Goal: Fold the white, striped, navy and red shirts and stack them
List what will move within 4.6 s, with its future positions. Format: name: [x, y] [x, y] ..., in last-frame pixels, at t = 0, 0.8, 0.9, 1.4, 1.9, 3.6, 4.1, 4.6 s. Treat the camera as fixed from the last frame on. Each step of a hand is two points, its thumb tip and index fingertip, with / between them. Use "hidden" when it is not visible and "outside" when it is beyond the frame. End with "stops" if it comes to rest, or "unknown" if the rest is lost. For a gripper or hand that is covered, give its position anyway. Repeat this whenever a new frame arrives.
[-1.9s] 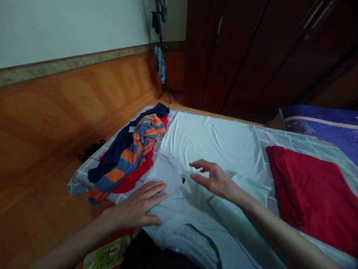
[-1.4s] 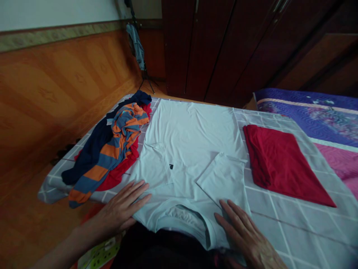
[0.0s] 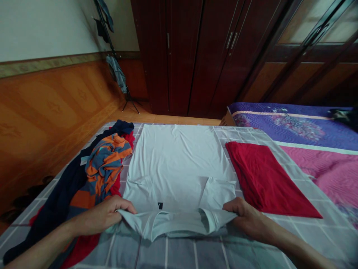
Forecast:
white T-shirt: [179, 179] [181, 154] [180, 155] [180, 154] [180, 154] [182, 155] [183, 190] [179, 187]
left hand: [122, 216]/[137, 218] [150, 133]/[146, 131] [148, 135]/[145, 130] [154, 139]/[155, 132] [160, 147]/[161, 137] [129, 172]/[140, 172] [139, 209]/[151, 196] [175, 167]/[179, 166]
right hand: [233, 225]/[231, 232] [207, 133]/[207, 136] [207, 132]/[207, 134] [204, 132]/[203, 127] [197, 139]/[196, 131] [238, 171]/[234, 175] unknown

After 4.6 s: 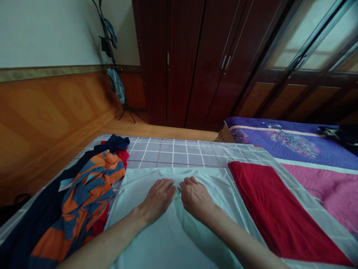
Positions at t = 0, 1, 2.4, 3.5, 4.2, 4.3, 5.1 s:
white T-shirt: [178, 218] [176, 209] [176, 208] [178, 208] [182, 214] [182, 218] [186, 217]
left hand: [174, 193]/[178, 191] [162, 176]/[165, 173] [160, 174]/[161, 175] [169, 187]/[170, 179] [173, 199]/[178, 183] stops
right hand: [188, 190]/[184, 192] [199, 175]/[195, 174] [199, 175]/[196, 171] [196, 176]/[196, 171] [216, 176]/[216, 173] [223, 181]/[224, 181] [224, 177]/[224, 180]

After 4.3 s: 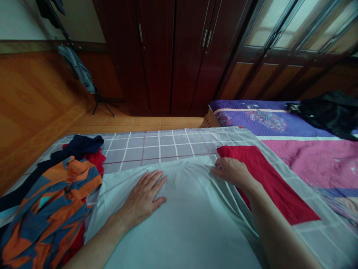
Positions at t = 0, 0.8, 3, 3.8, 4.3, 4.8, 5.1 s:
white T-shirt: [176, 215] [180, 215] [186, 214] [178, 226] [171, 237] [175, 252] [142, 234]
left hand: [164, 197]/[168, 179] [164, 196]/[168, 179] outside [220, 189]/[219, 194] [228, 177]/[217, 162] [206, 164]/[208, 157] [140, 170]/[147, 157]

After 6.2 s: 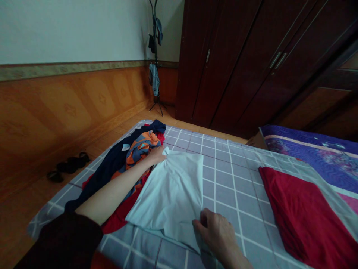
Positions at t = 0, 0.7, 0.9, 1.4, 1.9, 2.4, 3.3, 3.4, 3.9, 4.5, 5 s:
white T-shirt: [173, 194] [215, 221] [213, 221] [225, 196] [228, 193] [227, 192] [220, 188] [218, 187] [219, 177] [204, 187] [204, 187]
left hand: [164, 157]/[164, 152] [208, 168]/[207, 161] [218, 172]/[216, 170] [227, 147]/[228, 144] [198, 157]/[193, 157] [192, 155]/[191, 156] [190, 154]/[192, 151] [191, 153]/[192, 150] [193, 153]/[193, 153] [190, 147]/[192, 142] [198, 208]/[205, 191]
right hand: [200, 221]/[202, 227] [263, 246]/[272, 257] [268, 252]/[280, 268] [285, 218]/[280, 216] [247, 251]/[231, 232] [252, 249]/[238, 241] [227, 233]/[220, 235] [224, 229]/[216, 230] [239, 213]/[230, 210] [192, 225]/[186, 218] [243, 237]/[237, 242]

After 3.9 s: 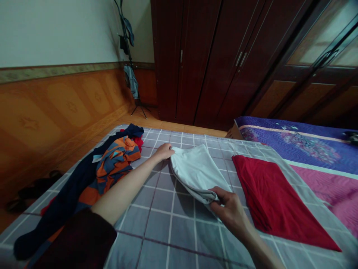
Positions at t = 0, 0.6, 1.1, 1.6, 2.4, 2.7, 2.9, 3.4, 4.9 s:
white T-shirt: [199, 172] [186, 184] stops
left hand: [172, 152]/[172, 152] [168, 147]/[170, 142] [178, 207]/[184, 188] [172, 211]/[182, 196] [190, 210]/[194, 188] [190, 219]/[197, 192] [210, 229]/[219, 209] [217, 230]/[225, 211] [217, 216]/[225, 207]
right hand: [211, 203]/[204, 202] [169, 226]/[164, 221] [219, 224]/[214, 231] [224, 235]/[216, 238] [208, 192]/[201, 189] [208, 185]/[202, 186] [202, 173]/[197, 172] [205, 154]/[199, 150] [198, 151]/[198, 142]

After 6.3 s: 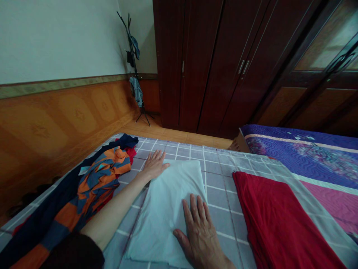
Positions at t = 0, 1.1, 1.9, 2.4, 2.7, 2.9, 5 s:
left hand: [171, 166]/[167, 154] [153, 229]/[158, 199] [155, 225]/[160, 199] [159, 259]/[165, 216] [158, 255]/[160, 254] [159, 243]/[158, 249] [148, 258]/[152, 260]
right hand: [177, 230]/[182, 202] [175, 229]/[182, 202] [176, 229]/[182, 202] [174, 243]/[181, 205] [177, 248]/[180, 208] [177, 266]/[170, 231] unknown

